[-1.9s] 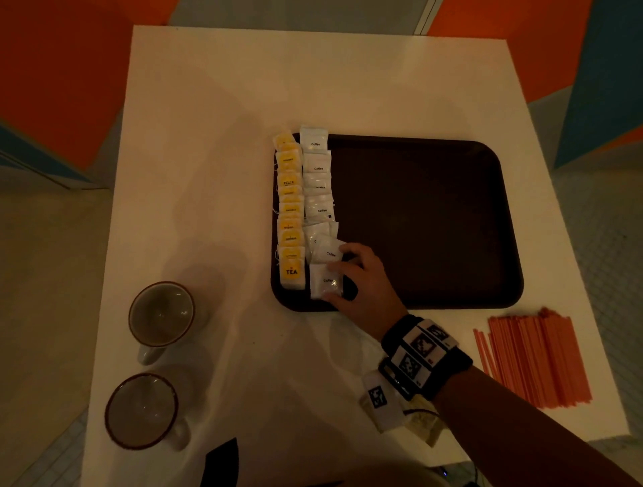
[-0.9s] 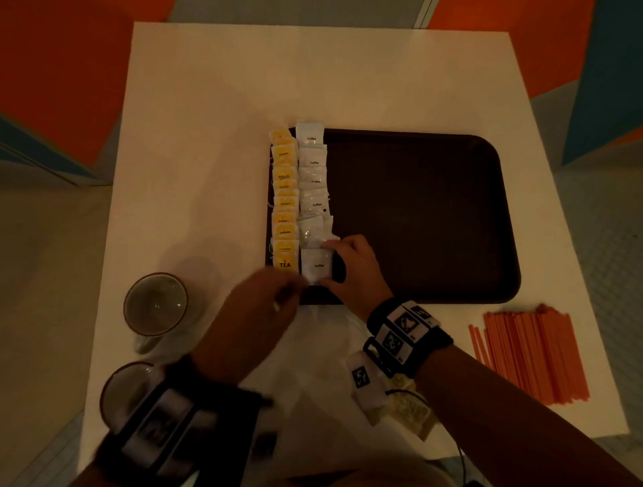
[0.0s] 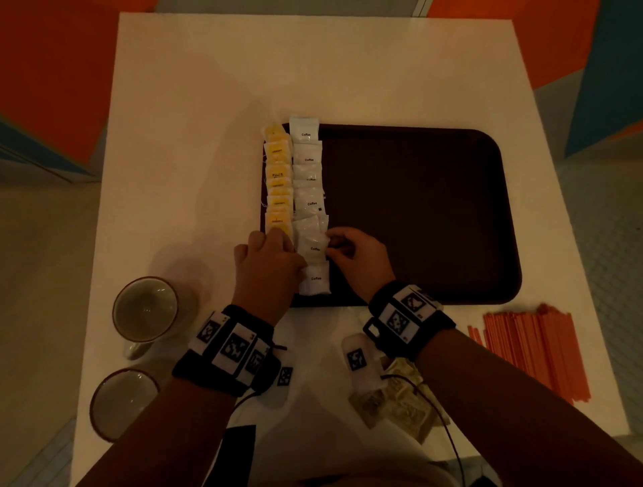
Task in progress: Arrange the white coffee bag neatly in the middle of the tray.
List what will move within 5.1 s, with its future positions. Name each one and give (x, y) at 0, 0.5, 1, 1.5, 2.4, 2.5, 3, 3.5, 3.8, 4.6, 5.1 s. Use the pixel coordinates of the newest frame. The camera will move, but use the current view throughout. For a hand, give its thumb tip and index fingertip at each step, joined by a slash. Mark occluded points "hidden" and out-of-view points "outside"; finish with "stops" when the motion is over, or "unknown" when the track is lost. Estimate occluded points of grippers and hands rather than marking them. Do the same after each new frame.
white coffee bag: (308, 200) (308, 200) (308, 200) (307, 198) (307, 189) (309, 189) (308, 184) stops
white coffee bag: (309, 225) (311, 226) (308, 219) (306, 221) (307, 212) (308, 211) (306, 207) (306, 207) (306, 207) (302, 202) (305, 198)
left hand: (304, 275)/(300, 265) (308, 270)/(297, 265) (300, 275)/(293, 269) (297, 277)/(287, 272) (300, 277)/(289, 273) (299, 279)/(289, 274) (295, 281)/(288, 275) (295, 279)/(290, 276) (296, 280)/(291, 276) (296, 274)/(288, 272) (296, 281)/(289, 279)
right hand: (329, 249)/(326, 232) (329, 220)/(328, 214) (323, 202)/(322, 203) (319, 210)/(312, 199) (316, 218)/(319, 202) (320, 214)/(324, 198) (305, 218)/(310, 221) (326, 227)/(318, 229) (321, 232)/(316, 227) (314, 205)/(316, 205) (320, 235)/(312, 218)

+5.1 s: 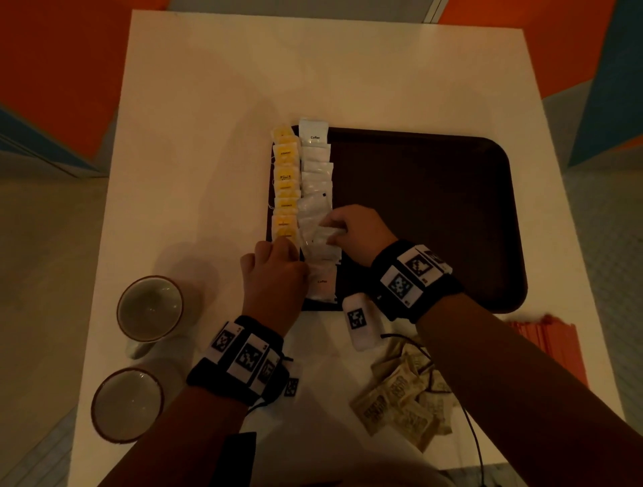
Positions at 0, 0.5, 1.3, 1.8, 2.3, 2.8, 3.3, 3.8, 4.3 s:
left hand: (302, 284)/(295, 282) (299, 282)/(293, 280) (302, 284)/(295, 281) (307, 297)/(298, 292) (306, 291)/(296, 289) (301, 280)/(295, 276) (308, 272)/(295, 266) (309, 279)/(296, 258) unknown
right hand: (327, 239)/(320, 222) (323, 232)/(320, 225) (323, 233)/(322, 218) (324, 265)/(328, 259) (329, 242)/(330, 241) (332, 239)/(333, 237) (334, 282)/(339, 276) (333, 296)/(341, 282) unknown

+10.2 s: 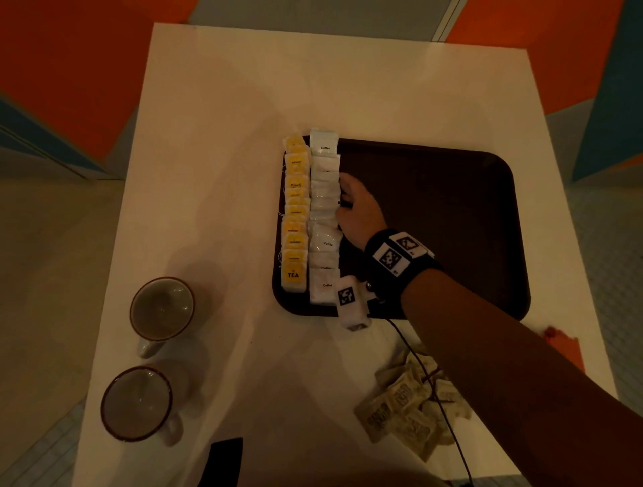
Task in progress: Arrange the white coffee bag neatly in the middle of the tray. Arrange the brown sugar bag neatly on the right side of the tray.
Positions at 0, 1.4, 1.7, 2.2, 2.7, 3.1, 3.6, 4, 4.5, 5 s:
bunch of brown sugar bags: (411, 397) (411, 397) (411, 397) (411, 397) (411, 397) (417, 402) (414, 382) (510, 363) (562, 371) (548, 343)
brown sugar bag: hidden hidden hidden hidden hidden hidden (363, 381) (395, 369) (433, 342) (437, 345)

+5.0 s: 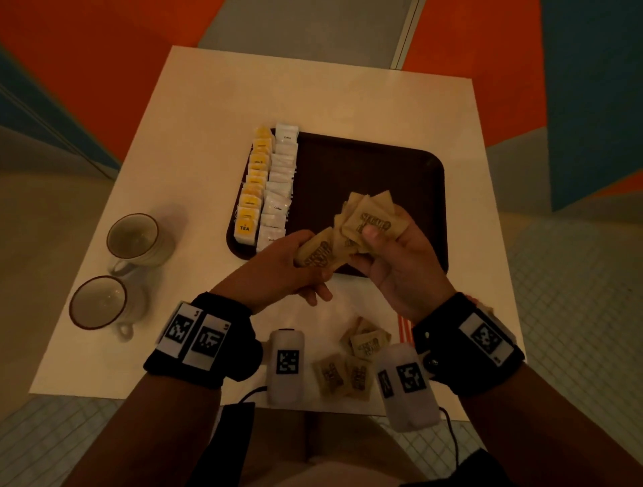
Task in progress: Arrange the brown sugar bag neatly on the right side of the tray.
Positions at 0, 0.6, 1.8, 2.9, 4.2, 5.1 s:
bunch of brown sugar bags: (368, 223) (320, 211) (327, 236) (343, 225) (323, 231) (327, 216)
brown sugar bag: (320, 252) (276, 215) (299, 238) (301, 214) (297, 212) (282, 219)
left hand: (333, 271)/(330, 253) (292, 219)/(292, 218) (302, 204)/(323, 225) (296, 216)/(304, 206) (300, 219)/(302, 203) (284, 204)/(297, 196)
right hand: (368, 228)/(359, 203) (316, 207)/(318, 188) (309, 244)/(313, 228) (355, 217)/(352, 211) (333, 224)/(327, 222) (338, 218)/(327, 212)

